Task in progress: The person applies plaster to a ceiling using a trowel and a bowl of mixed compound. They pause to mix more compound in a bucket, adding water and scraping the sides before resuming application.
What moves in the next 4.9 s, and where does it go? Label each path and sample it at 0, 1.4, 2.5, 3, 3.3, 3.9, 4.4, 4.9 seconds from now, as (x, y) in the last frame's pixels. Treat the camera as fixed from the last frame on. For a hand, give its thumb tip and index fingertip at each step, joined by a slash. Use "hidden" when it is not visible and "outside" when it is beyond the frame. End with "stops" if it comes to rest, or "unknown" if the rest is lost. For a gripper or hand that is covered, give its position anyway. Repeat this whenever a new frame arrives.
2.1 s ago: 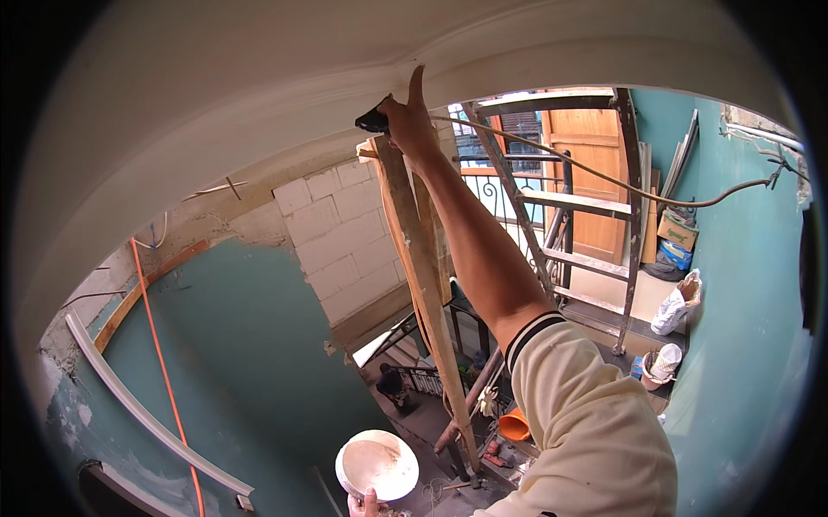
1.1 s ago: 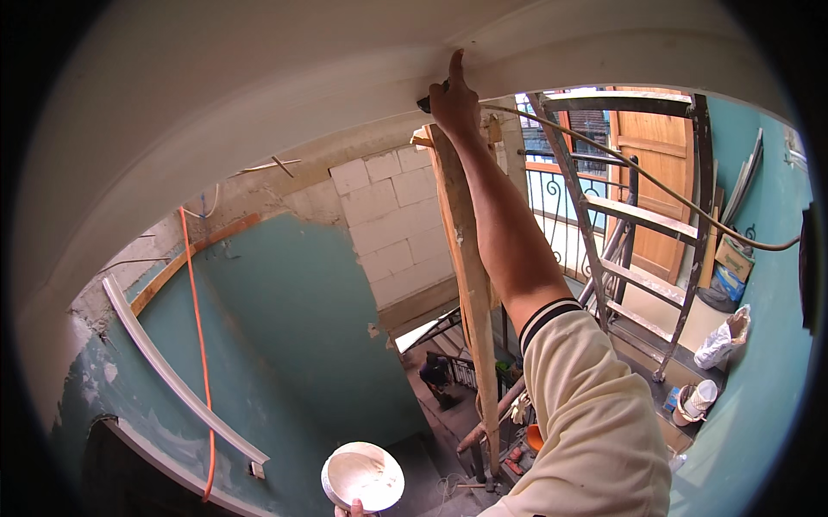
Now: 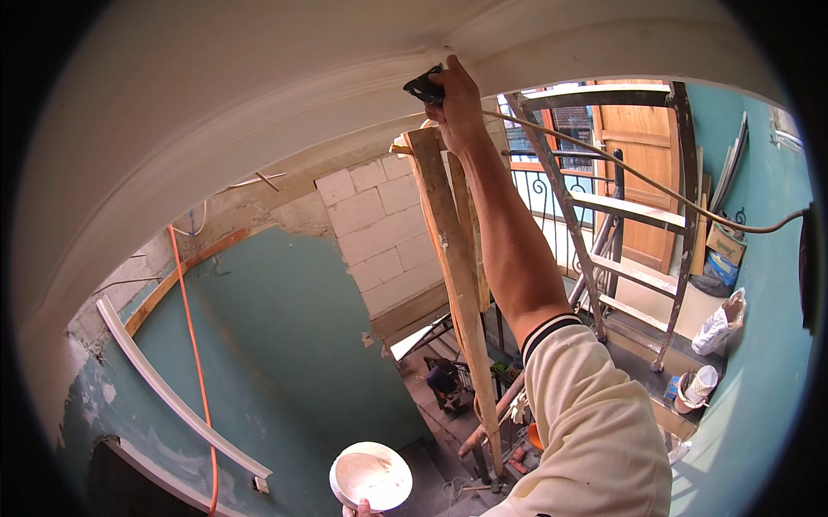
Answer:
small black scraper: (423, 87) (450, 83) (457, 80) (461, 68) (457, 85) (424, 111) (414, 104) (412, 116)
left hand: (361, 504)/(347, 495) (358, 510)/(341, 503) (366, 510)/(351, 502) stops
right hand: (437, 73)/(435, 69) (456, 70)/(451, 54) (462, 68)/(454, 54) (464, 56)/(454, 49) (459, 75)/(449, 70) (428, 101)/(461, 62) (418, 92)/(445, 52) (419, 99)/(438, 66)

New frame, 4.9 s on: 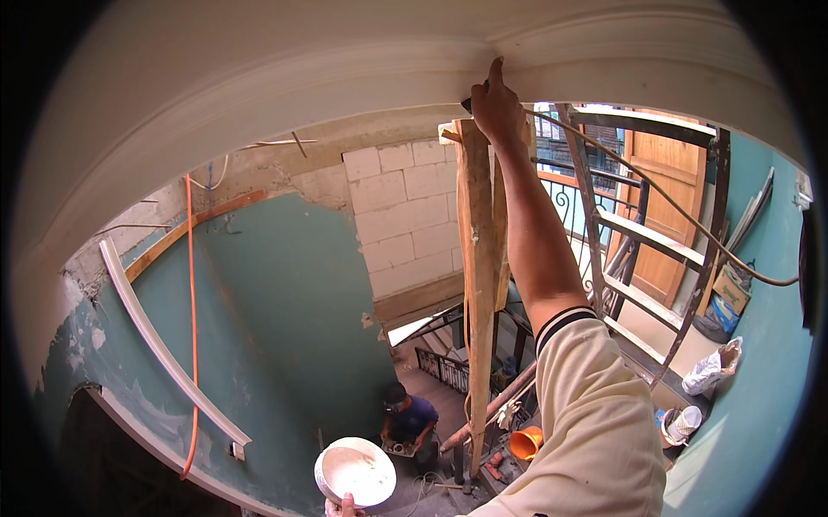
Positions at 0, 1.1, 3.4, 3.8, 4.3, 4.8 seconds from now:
white plaster bowl: (354, 473) (361, 473) outside outside (320, 497) (331, 492)
small black scraper: (468, 103) (510, 84) (492, 307) (543, 516) outside outside
left hand: (348, 498)/(335, 489) (352, 496)/(336, 486) outside outside (297, 511)/(305, 509) (304, 503)/(314, 504)
right hand: (479, 88)/(502, 60) (521, 74)/(530, 44) (498, 283)/(487, 279) outside/(542, 511) outside outside

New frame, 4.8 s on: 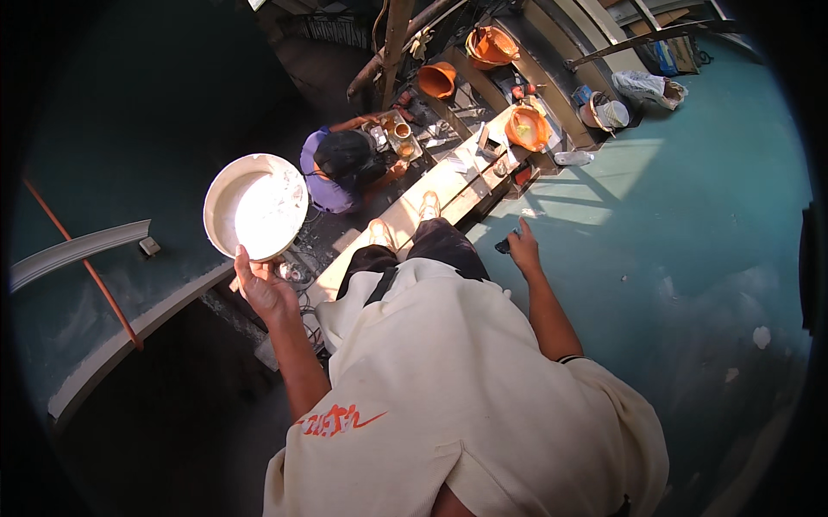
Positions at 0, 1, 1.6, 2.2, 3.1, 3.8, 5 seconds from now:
white plaster bowl: (256, 208) (363, 198) (457, 210) (459, 214) (411, 242) (352, 262) (381, 359)
small black scraper: (505, 246) (528, 206) (522, 147) (516, 145) (528, 202) (460, 212) (324, 272)
orange bucket of water with sponge and brush: (527, 128) (527, 128) (527, 128) (520, 129) (529, 184) (448, 196) (315, 290)
left hand: (238, 252)/(247, 241) (330, 212)/(328, 205) (452, 183)/(426, 191) (454, 189)/(429, 196) (400, 220)/(381, 219) (335, 258)/(322, 255) (381, 385)/(387, 375)
right hand: (508, 234)/(519, 219) (536, 207)/(531, 208) (528, 147)/(525, 149) (518, 147)/(519, 149) (529, 207)/(529, 206) (465, 216)/(466, 214) (321, 265)/(319, 266)

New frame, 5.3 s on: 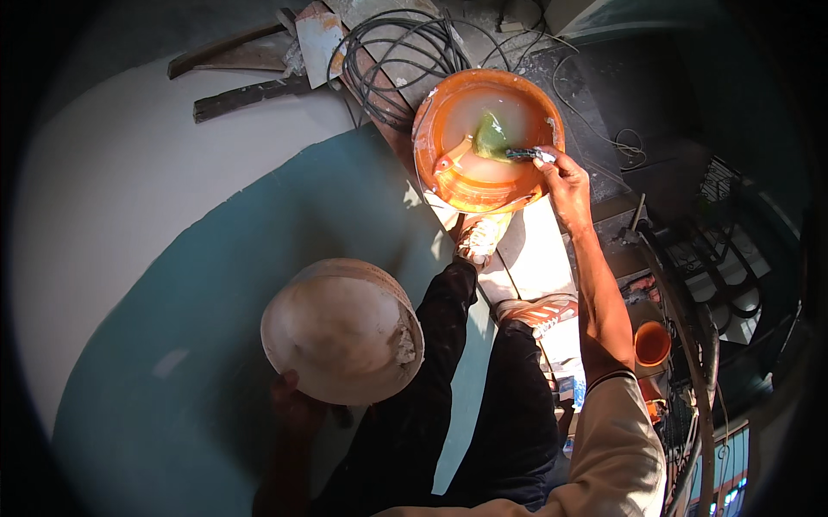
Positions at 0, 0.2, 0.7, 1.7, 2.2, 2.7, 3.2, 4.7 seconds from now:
white plaster bowl: (342, 332) (352, 320) (364, 318) (387, 254) (381, 213) (326, 204) (608, 316) (636, 413)
small black scraper: (524, 154) (512, 145) (545, 143) (516, 135) (501, 132) (497, 169) hidden hidden
narrow putty knife: (342, 415) (351, 406) (360, 405) (384, 347) (387, 306) (347, 308) (534, 404) (610, 428)
left hand: (288, 375)/(309, 340) (296, 362)/(321, 330) (306, 361)/(332, 331) (341, 302)/(352, 276) (334, 264)/(342, 236) (287, 275)/(322, 237) (564, 395)/(572, 315) (645, 438)/(646, 408)
right hand: (539, 161)/(536, 151) (527, 154)/(526, 144) (552, 156)/(558, 145) (495, 124)/(507, 134) (489, 121)/(493, 118) (442, 164)/(444, 159) (565, 412)/(556, 390) (620, 425)/(617, 417)

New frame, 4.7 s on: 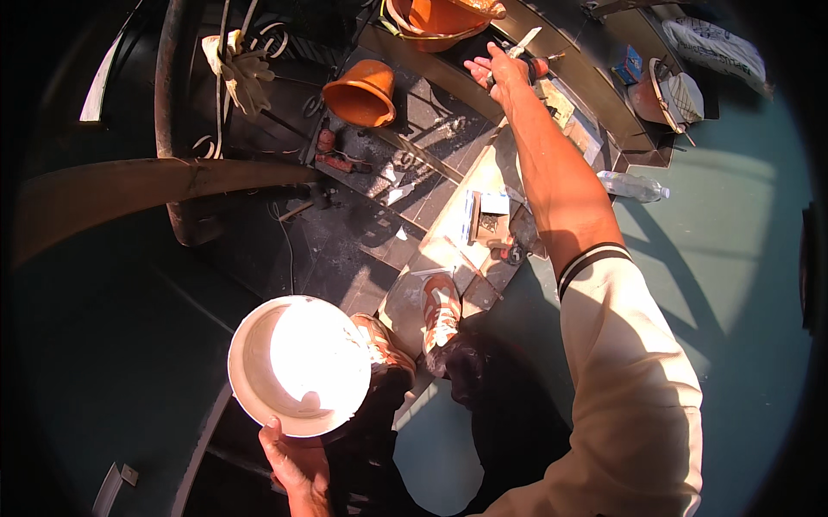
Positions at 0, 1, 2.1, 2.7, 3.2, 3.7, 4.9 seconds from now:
white plaster bowl: (300, 366) (233, 285) (237, 273) (225, 330) (267, 230) (384, 135) (593, 118)
narrow putty knife: (514, 53) (554, 53) (518, 63) (497, 57) (579, 192) (580, 220) (566, 181)
orange bucket with white residue: (446, 10) outside (595, 134) stops
pale orange bucket with yellow handle and hammer: (431, 32) (431, 32) (431, 32) (432, 33) (523, 146) (544, 164) (574, 190)
left hand: (267, 419)/(274, 392) (205, 348)/(199, 313) (203, 340)/(198, 309) (205, 395)/(198, 367) (218, 288)/(219, 252) (328, 163)/(333, 139) (578, 136)/(576, 99)
right hand: (488, 43)/(485, 56) (527, 34)/(527, 34) (494, 62)/(493, 71) (465, 57)/(469, 57) (549, 190)/(551, 185) (556, 205)/(558, 206) (563, 191)/(566, 181)

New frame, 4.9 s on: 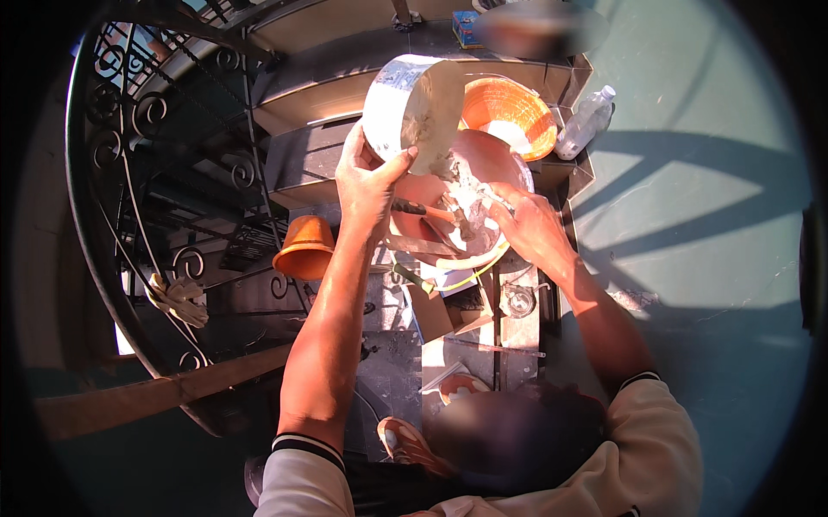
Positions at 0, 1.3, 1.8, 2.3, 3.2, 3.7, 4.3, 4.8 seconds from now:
white plaster bowl: (414, 114) (400, 116) (419, 110) (403, 129) (411, 127) (407, 117) (408, 124) (400, 136)
narrow putty knife: (484, 195) (394, 147) (478, 144) (446, 160) (434, 91) (421, 157) (445, 109) (440, 149)
left hand: (413, 148)/(387, 116) (382, 155)/(361, 126) (384, 150)/(368, 100) (377, 168)/(359, 126) (380, 162)/(363, 122) (388, 163)/(364, 116) (382, 179)/(361, 128) (378, 181)/(353, 132)
right hand: (487, 208)/(487, 193) (418, 178)/(414, 149) (492, 161)/(491, 148) (467, 178)/(466, 162) (458, 128)/(438, 104) (445, 194)/(440, 174) (465, 145)/(457, 127) (463, 175)/(454, 152)

